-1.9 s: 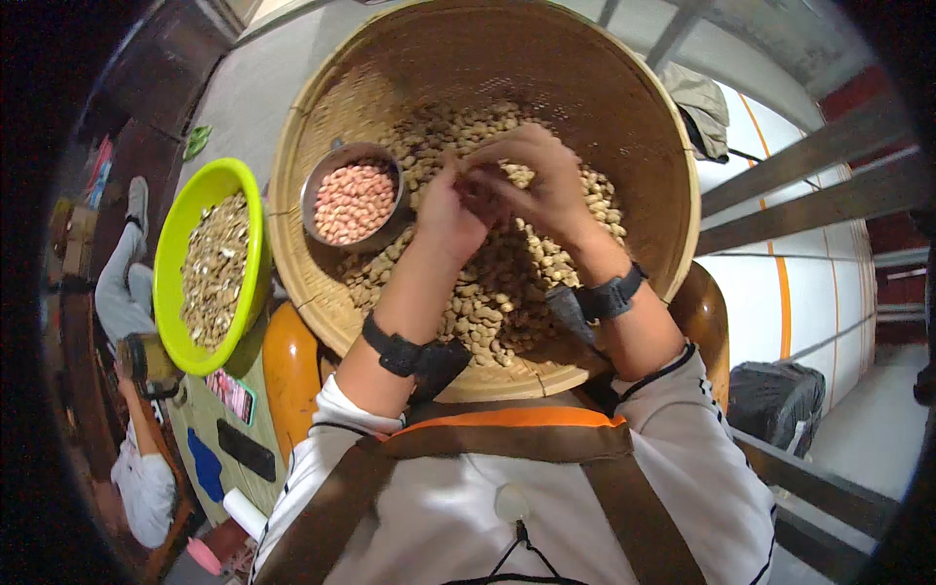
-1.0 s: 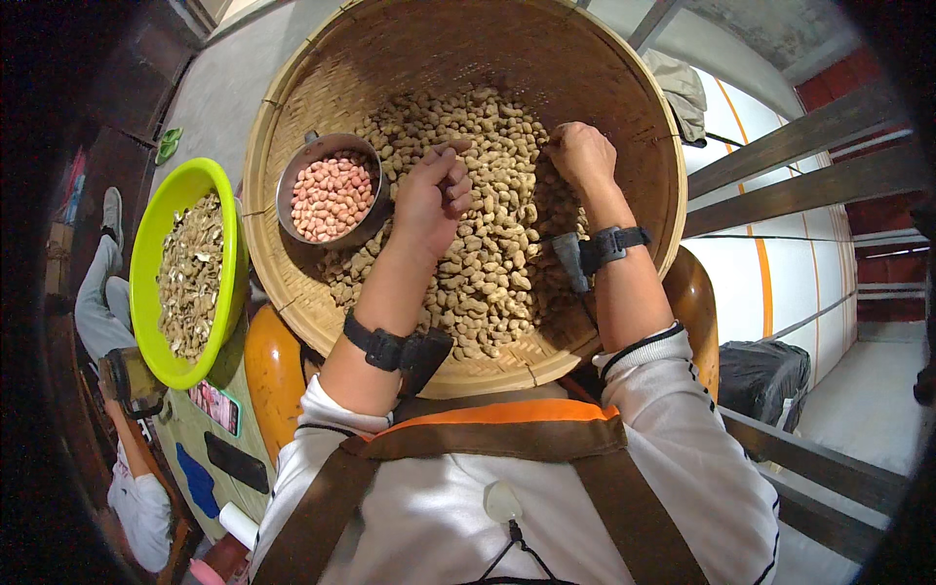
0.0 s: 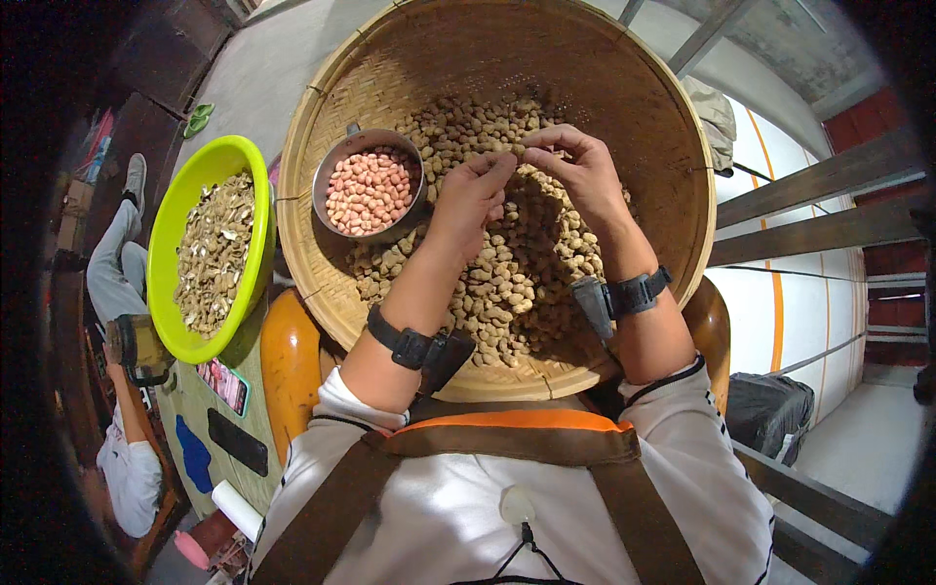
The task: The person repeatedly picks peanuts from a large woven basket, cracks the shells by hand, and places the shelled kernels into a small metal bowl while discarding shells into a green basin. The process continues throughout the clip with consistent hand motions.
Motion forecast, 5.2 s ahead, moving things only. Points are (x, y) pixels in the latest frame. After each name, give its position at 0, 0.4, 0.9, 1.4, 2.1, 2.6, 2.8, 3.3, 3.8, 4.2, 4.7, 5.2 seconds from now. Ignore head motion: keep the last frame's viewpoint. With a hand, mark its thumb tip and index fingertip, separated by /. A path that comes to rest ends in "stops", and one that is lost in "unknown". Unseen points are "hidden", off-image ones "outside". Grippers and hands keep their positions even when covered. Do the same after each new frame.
peanut in shell: (519, 151) (515, 152) (522, 155) (521, 152) (503, 160) (500, 156) (503, 149) (511, 148) (509, 151) (506, 154) (497, 159) (517, 144)
left hand: (508, 154)/(516, 157) (502, 146)/(514, 163) (528, 162)/(516, 142) (509, 153)/(521, 154) (499, 150)/(509, 162) (487, 144)/(495, 156) (477, 147)/(499, 152) (508, 155)/(510, 159) (504, 158)/(502, 155) (497, 155)/(501, 155) (487, 154)/(501, 159) (510, 154)/(506, 147)
right hand: (529, 153)/(526, 143) (520, 162)/(515, 144) (526, 156)/(527, 145) (523, 159)/(524, 153) (506, 167)/(507, 162) (508, 159)/(503, 152) (517, 150)/(510, 141) (522, 149)/(511, 142) (522, 151)/(508, 152) (514, 157)/(505, 157) (505, 168)/(504, 158) (526, 142)/(518, 138)

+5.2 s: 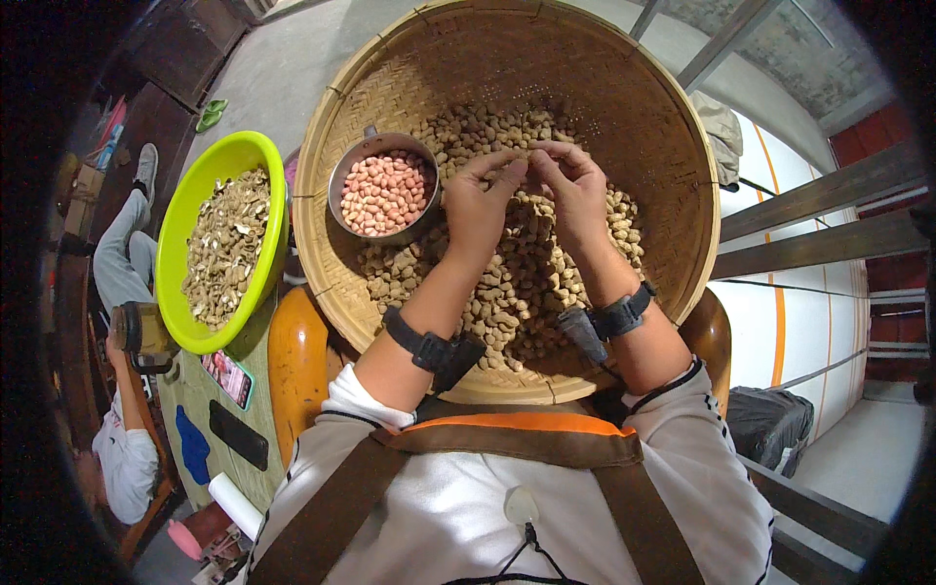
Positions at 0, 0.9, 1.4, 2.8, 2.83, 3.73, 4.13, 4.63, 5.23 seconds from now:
left hand: (522, 162)/(519, 156) (514, 160)/(517, 166) (540, 155)/(530, 162) (533, 168)/(526, 160) (532, 168)/(524, 161) (517, 162)/(529, 179) (519, 163)/(524, 170) (520, 161)/(517, 151) (216, 204)/(219, 200)
right hand: (539, 152)/(530, 148) (528, 174)/(528, 155) (551, 165)/(546, 149) (556, 158)/(534, 148) (555, 158)/(532, 148) (532, 167)/(524, 151) (538, 154)/(512, 148) (546, 155)/(521, 151) (549, 145)/(529, 149)

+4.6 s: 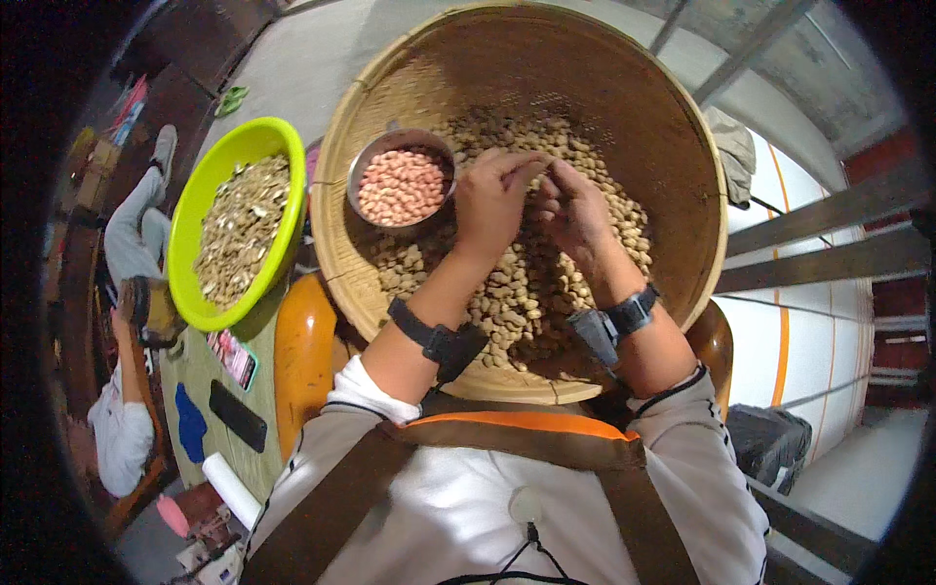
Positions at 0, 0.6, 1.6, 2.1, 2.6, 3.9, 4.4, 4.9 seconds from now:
peanut in shell: hidden hidden hidden hidden (541, 161) (495, 195) (493, 202) (491, 205)
left hand: (537, 165)/(535, 155) (235, 185)/(238, 182) (446, 365)/(450, 362) (447, 361)/(461, 364) (444, 364)/(451, 366) (483, 202)/(488, 166) (496, 223)/(502, 188) (491, 211)/(504, 196)
right hand: (562, 161)/(538, 156) (565, 152)/(546, 154) (475, 102)/(448, 113) (506, 91)/(499, 97) (534, 165)/(544, 164) (491, 204)/(494, 186) (494, 213)/(496, 192) (490, 212)/(492, 191)

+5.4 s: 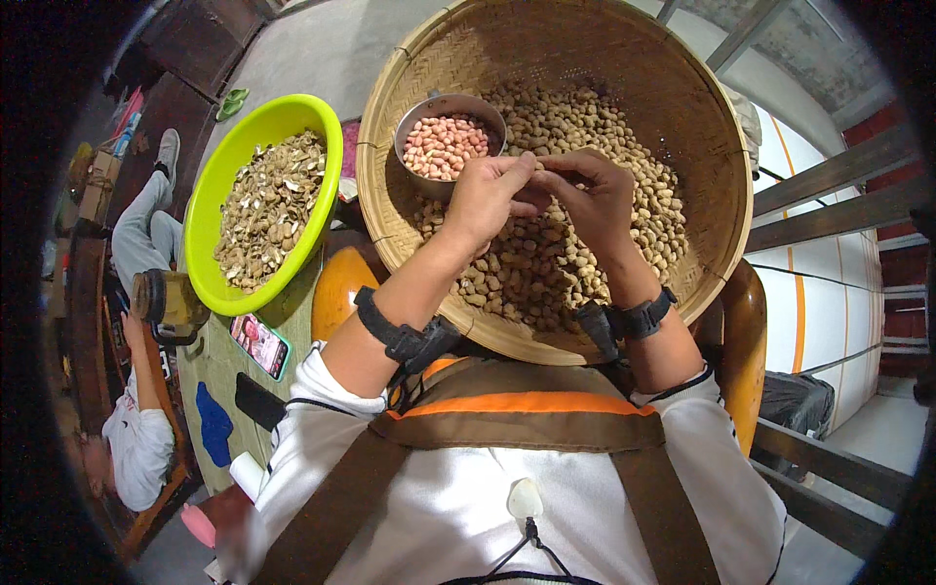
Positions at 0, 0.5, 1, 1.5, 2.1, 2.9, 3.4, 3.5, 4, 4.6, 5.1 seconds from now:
left hand: (529, 152)/(550, 177) (521, 151)/(536, 157) (523, 163)/(525, 143) (518, 174)/(518, 155) (519, 158)/(524, 150) (521, 145)/(528, 155) (529, 174)/(515, 173) (529, 173)/(516, 172) (518, 155)/(529, 162) (531, 151)/(542, 171) (543, 165)/(541, 163)
right hand: (541, 175)/(543, 159) (552, 155)/(544, 147) (555, 155)/(535, 139) (548, 162)/(525, 147) (541, 166)/(536, 153) (541, 173)/(549, 157) (538, 182)/(545, 170) (535, 183)/(544, 172) (545, 162)/(538, 146) (537, 170)/(531, 150) (538, 171)/(532, 151)

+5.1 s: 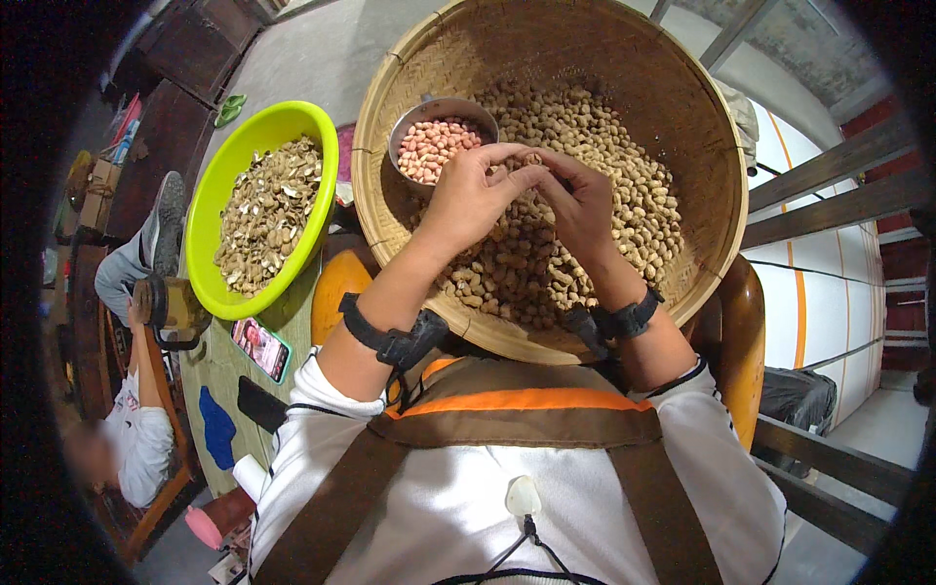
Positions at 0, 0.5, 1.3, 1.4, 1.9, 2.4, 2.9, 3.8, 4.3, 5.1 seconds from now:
peanut in shell: hidden hidden hidden hidden hidden hidden hidden (495, 212) (490, 136) (491, 137)
left hand: (534, 166)/(533, 164) (516, 148)/(533, 168) (513, 153)/(522, 146) (529, 169)/(530, 166) (289, 136)/(288, 135) (315, 106)/(309, 113) (317, 109)/(309, 110) (407, 127)/(395, 115) (478, 149)/(486, 125) (483, 143)/(488, 130)
right hand: (530, 172)/(524, 153) (530, 159)/(514, 147) (542, 158)/(517, 135) (540, 157)/(515, 135) (555, 150)/(531, 148) (564, 128)/(538, 141) (490, 70)/(466, 91) (498, 220)/(499, 205) (509, 136)/(485, 139) (482, 150)/(476, 122)

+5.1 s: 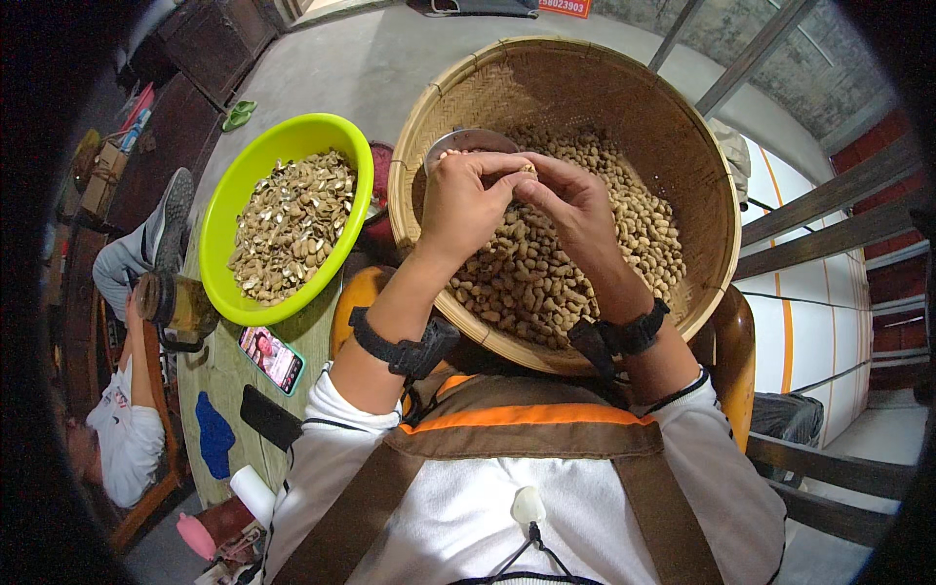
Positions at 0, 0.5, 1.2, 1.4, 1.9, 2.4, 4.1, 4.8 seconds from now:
peanut in shell: (528, 171) (527, 174) (522, 168) (523, 169) (538, 165) (583, 128) (597, 165) (587, 154)
left hand: (521, 175)/(525, 164) (522, 182)/(516, 172) (519, 171)/(521, 174) (517, 170)/(519, 175) (528, 165)/(529, 161) (587, 134)/(578, 127) (599, 166)/(594, 154) (582, 159)/(588, 137)
right hand: (521, 182)/(514, 155) (536, 172)/(520, 161) (528, 171)/(519, 164) (526, 174)/(520, 168) (542, 174)/(532, 153) (585, 142)/(584, 123) (601, 157)/(590, 154) (598, 155)/(584, 156)

